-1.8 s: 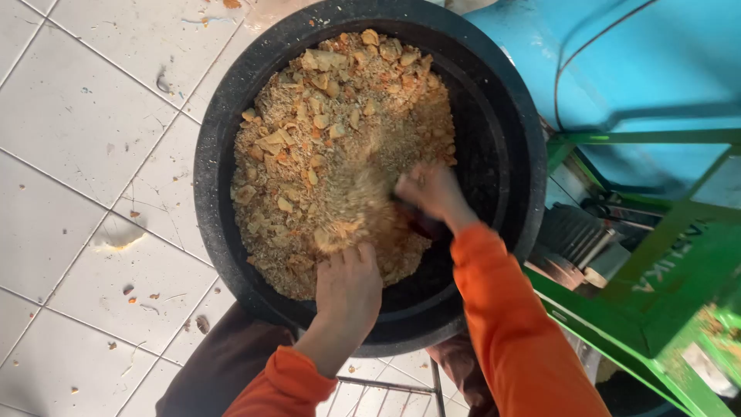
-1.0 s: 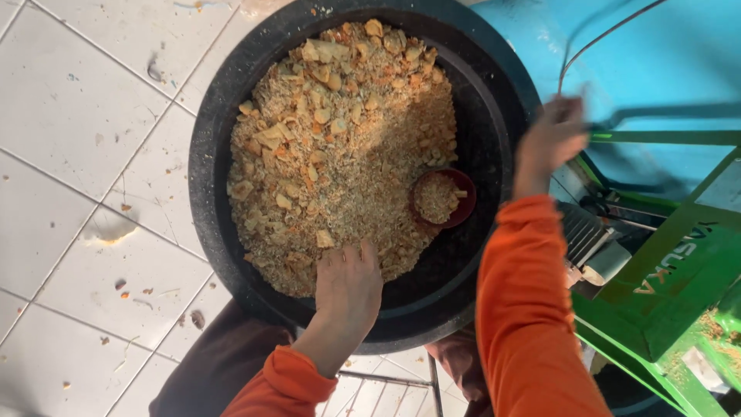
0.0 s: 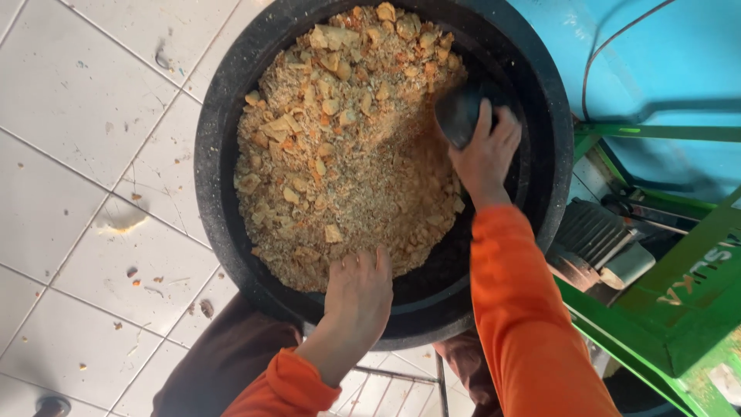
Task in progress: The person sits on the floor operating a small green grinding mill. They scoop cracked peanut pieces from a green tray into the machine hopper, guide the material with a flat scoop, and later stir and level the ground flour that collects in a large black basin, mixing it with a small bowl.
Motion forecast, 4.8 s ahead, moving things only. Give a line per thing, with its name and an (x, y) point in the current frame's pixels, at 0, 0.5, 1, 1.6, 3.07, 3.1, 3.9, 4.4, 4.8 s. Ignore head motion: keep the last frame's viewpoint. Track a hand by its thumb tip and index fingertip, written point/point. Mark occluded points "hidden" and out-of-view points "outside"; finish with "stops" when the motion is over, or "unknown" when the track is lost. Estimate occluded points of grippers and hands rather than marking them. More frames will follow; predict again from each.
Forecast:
small dark bowl with red interior: (462, 115) (406, 195) (439, 101) (404, 219) (442, 228) (442, 234) (414, 161) (428, 203) (437, 237)
left hand: (376, 286)/(376, 249) (384, 286)/(385, 256) (376, 286)/(379, 250) (382, 287)/(386, 253) (396, 318)/(404, 274) (396, 320)/(405, 275) (391, 318)/(397, 277) (388, 316)/(395, 277) (378, 292)/(383, 256)
right hand: (455, 138)/(483, 99) (403, 221)/(424, 174) (441, 122)/(438, 83) (408, 248)/(420, 194) (449, 235)/(462, 209) (448, 238)/(461, 214) (432, 186)/(420, 147) (428, 222)/(428, 180) (451, 237)/(451, 200)

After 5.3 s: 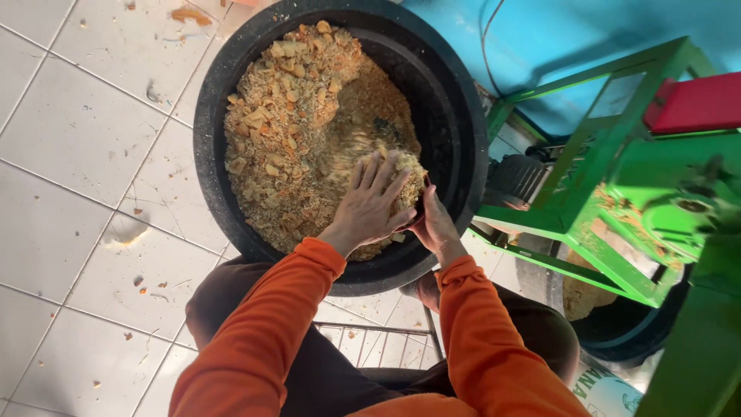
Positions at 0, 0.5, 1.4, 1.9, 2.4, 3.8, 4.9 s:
small dark bowl with red interior: (405, 197) (467, 282) outside outside outside outside outside
left hand: (420, 212)/(412, 160) (468, 206)/(461, 143) (479, 412)/(451, 244) outside outside outside/(702, 328) outside
right hand: (433, 185)/(410, 175) (474, 195)/(438, 176) (595, 320)/(505, 273) outside outside outside outside

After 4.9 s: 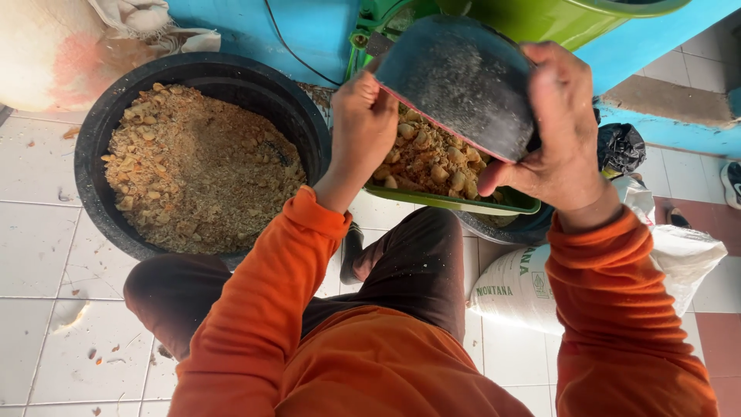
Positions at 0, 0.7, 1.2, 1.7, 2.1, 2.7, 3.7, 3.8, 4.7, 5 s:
small dark bowl with red interior: (459, 88) (175, 92) (167, 142) (207, 172) (307, 166) stops
long wooden spatula: (377, 46) (377, 46) (377, 46) (377, 46) (377, 46) (377, 46) (377, 46) (377, 46) (504, 110) (590, 165)
left hand: (396, 82)/(404, 63) (191, 144)/(207, 148) (193, 195)/(201, 194) (207, 200)/(215, 209) (290, 206)/(305, 221) (359, 237)/(374, 246) (193, 181)/(157, 164) (162, 187)/(106, 185) (436, 146)/(436, 100) (430, 146)/(431, 104)
right hand: (481, 193)/(544, 72) (417, 137)/(411, 96) (477, 191)/(485, 178) (530, 177)/(532, 170) (446, 257)/(453, 256) (385, 265)/(380, 250) (235, 249)/(218, 203) (334, 247)/(305, 213) (547, 149)/(557, 133) (653, 228)/(653, 220)

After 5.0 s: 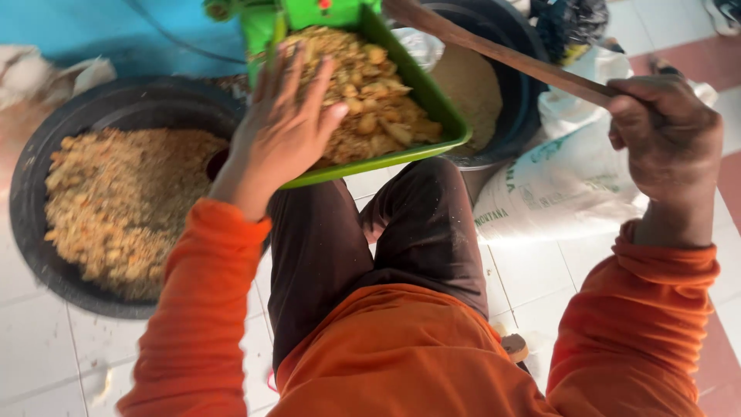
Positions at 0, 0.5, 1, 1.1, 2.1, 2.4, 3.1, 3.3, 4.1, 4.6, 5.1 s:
long wooden spatula: (515, 60) (510, 89) (440, 70) (438, 66) (468, 67) (431, 63) (455, 65) (466, 82) (425, 101) (457, 94) (457, 104)
clear plastic outlet sleeve: (419, 49) (419, 49) (424, 51) (422, 56) (403, 67) (402, 60) (397, 65) stops
left hand: (339, 106)/(323, 55) (481, 185)/(499, 122) (462, 20)/(468, 17) (453, 28)/(454, 29) (431, 41)/(430, 46) (437, 40)/(438, 44) (432, 45)/(433, 48) (429, 46)/(425, 46) (416, 40)/(415, 45) (425, 41)/(421, 45) (424, 49)/(423, 51)
right hand: (614, 106)/(614, 96) (557, 99)/(553, 103) (471, 46)/(461, 54) (455, 35)/(448, 45) (502, 45)/(495, 54) (446, 33)/(438, 40) (485, 44)/(481, 50) (503, 71)/(500, 76) (457, 106)/(439, 79) (465, 106)/(463, 100) (473, 114)/(471, 106)

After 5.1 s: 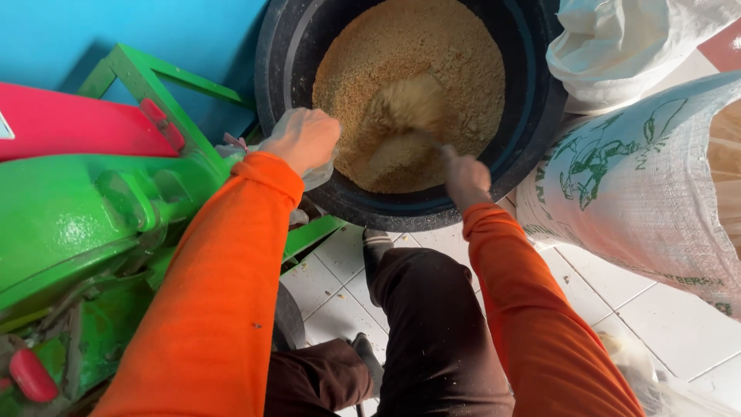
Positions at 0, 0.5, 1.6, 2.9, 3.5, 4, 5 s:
long wooden spatula: (424, 137) (432, 143) hidden (380, 25) (385, 113) (412, 139) (394, 119)
left hand: (326, 141)/(328, 141) (325, 134)/(327, 136) (344, 131)/(361, 133) (345, 132)/(353, 135) (324, 134)/(327, 135) (332, 130)/(340, 134) (338, 128)/(349, 125)
right hand: (449, 155)/(444, 134) (452, 154)/(459, 152) (316, 113)/(309, 118) (414, 2)/outside (424, 108)/(421, 100) (475, 122)/(470, 120) (435, 87)/(435, 87)

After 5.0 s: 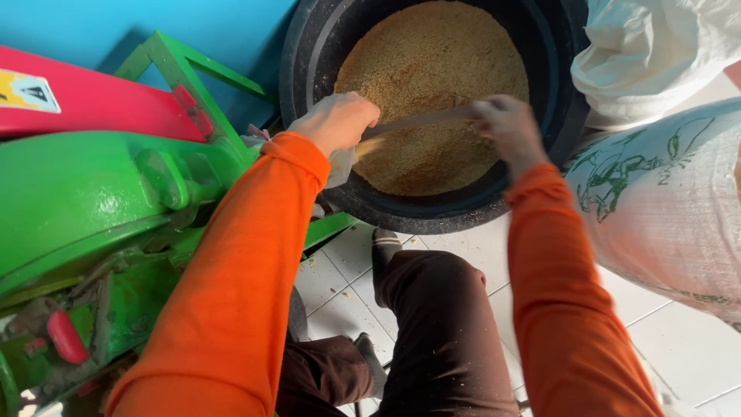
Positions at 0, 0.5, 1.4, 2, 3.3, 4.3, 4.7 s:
long wooden spatula: (417, 120) (435, 146) (565, 21) (574, 35) (375, 201) (482, 191) outside
clear plastic outlet sleeve: (333, 160) (334, 147) (333, 138) stops
left hand: (362, 125)/(373, 123) (377, 120)/(380, 102) (385, 181)/(396, 130) outside/(392, 349) outside outside outside
right hand: (461, 91)/(460, 91) (488, 130)/(486, 129) (559, 56)/(548, 50) (537, 65)/(554, 28) (398, 216)/(397, 196) (529, 257)/(525, 233) outside

